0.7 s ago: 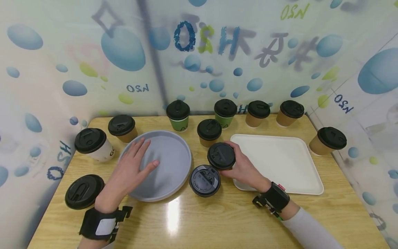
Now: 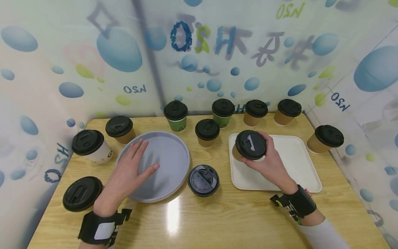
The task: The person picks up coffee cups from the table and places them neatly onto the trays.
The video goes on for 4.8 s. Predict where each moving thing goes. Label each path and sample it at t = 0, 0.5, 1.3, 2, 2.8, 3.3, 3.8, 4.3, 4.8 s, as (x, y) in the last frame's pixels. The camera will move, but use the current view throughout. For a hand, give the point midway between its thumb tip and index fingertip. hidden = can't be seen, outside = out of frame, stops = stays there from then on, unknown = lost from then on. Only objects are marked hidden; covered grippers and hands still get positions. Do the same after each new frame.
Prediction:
brown paper coffee cup with black lid: (249, 147) (289, 137) (298, 138) (294, 136) stops
brown paper coffee cup with black lid: (203, 181) (203, 181) (203, 181) (203, 181) (203, 181) (207, 181) (211, 173) (242, 163) (249, 160)
left hand: (149, 154) (148, 154) (146, 156) (149, 159) (197, 180) (204, 180) (208, 172) (240, 162) (242, 157)
right hand: (248, 146) (289, 137) (300, 137) (299, 134) (293, 144) (282, 143) (279, 144) stops

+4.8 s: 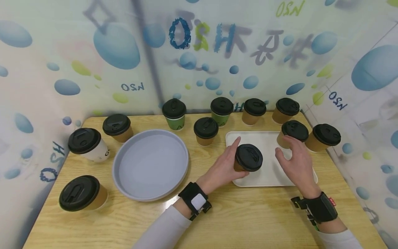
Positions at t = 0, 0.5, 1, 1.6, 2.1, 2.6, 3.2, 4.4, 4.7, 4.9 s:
brown paper coffee cup with black lid: (248, 159) (248, 157) (247, 157) (246, 157) (255, 147) (265, 137) (265, 138) (270, 135) stops
left hand: (241, 155) (242, 157) (232, 162) (226, 186) (226, 190) (225, 191) unknown
right hand: (277, 143) (276, 145) (257, 155) (243, 159) (250, 150) (260, 140) (265, 147) (273, 148) (296, 145) (313, 142)

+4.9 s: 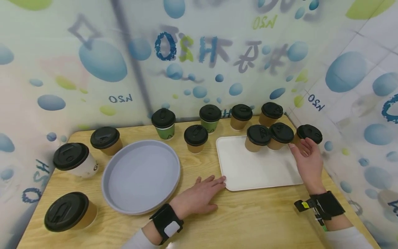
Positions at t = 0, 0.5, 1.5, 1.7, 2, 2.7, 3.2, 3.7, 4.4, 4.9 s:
brown paper coffee cup with black lid: (307, 136) (307, 136) (306, 138) (306, 138) (307, 138) (314, 136) (316, 130) (304, 125) (255, 136) (236, 142)
right hand: (298, 141) (318, 138) (308, 137) (307, 137) (307, 138) (314, 136) (315, 130) (302, 126) (254, 136) (236, 141)

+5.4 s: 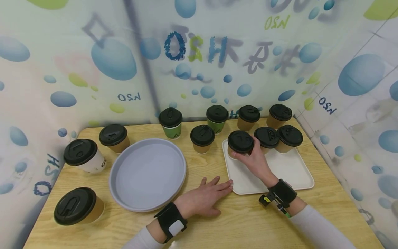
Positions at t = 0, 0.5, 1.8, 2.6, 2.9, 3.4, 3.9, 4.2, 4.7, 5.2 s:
brown paper coffee cup with black lid: (279, 116) (279, 116) (279, 116) (279, 116) (279, 116) (279, 116) (276, 116) (279, 114) (290, 106) (307, 100)
right hand: (239, 144) (239, 144) (266, 146) (289, 111) (287, 106) (279, 111) (278, 112) (281, 110) (291, 100) (307, 94)

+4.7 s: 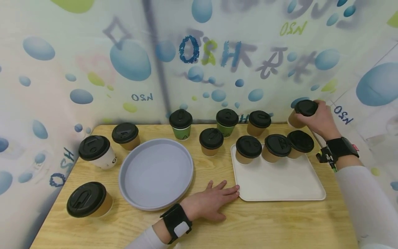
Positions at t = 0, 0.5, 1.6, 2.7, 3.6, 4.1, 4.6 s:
brown paper coffee cup with black lid: (303, 113) (321, 108) (335, 124) (331, 153) (316, 163) (313, 169) (311, 170)
right hand: (304, 106) (322, 101) (336, 116) (331, 148) (317, 156) (313, 163) (310, 164)

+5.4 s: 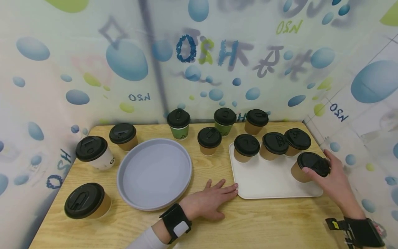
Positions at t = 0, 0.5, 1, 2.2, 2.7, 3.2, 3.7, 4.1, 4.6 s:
brown paper coffee cup with black lid: (310, 167) (322, 171) stops
brown paper coffee cup with black lid: (256, 121) (256, 121) (256, 121) (256, 121) (256, 121) (255, 122) (254, 122) (255, 120) (260, 108)
right hand: (313, 158) (326, 148) (310, 134) (262, 102) (255, 104) (251, 110) (248, 116) (251, 115) (258, 100)

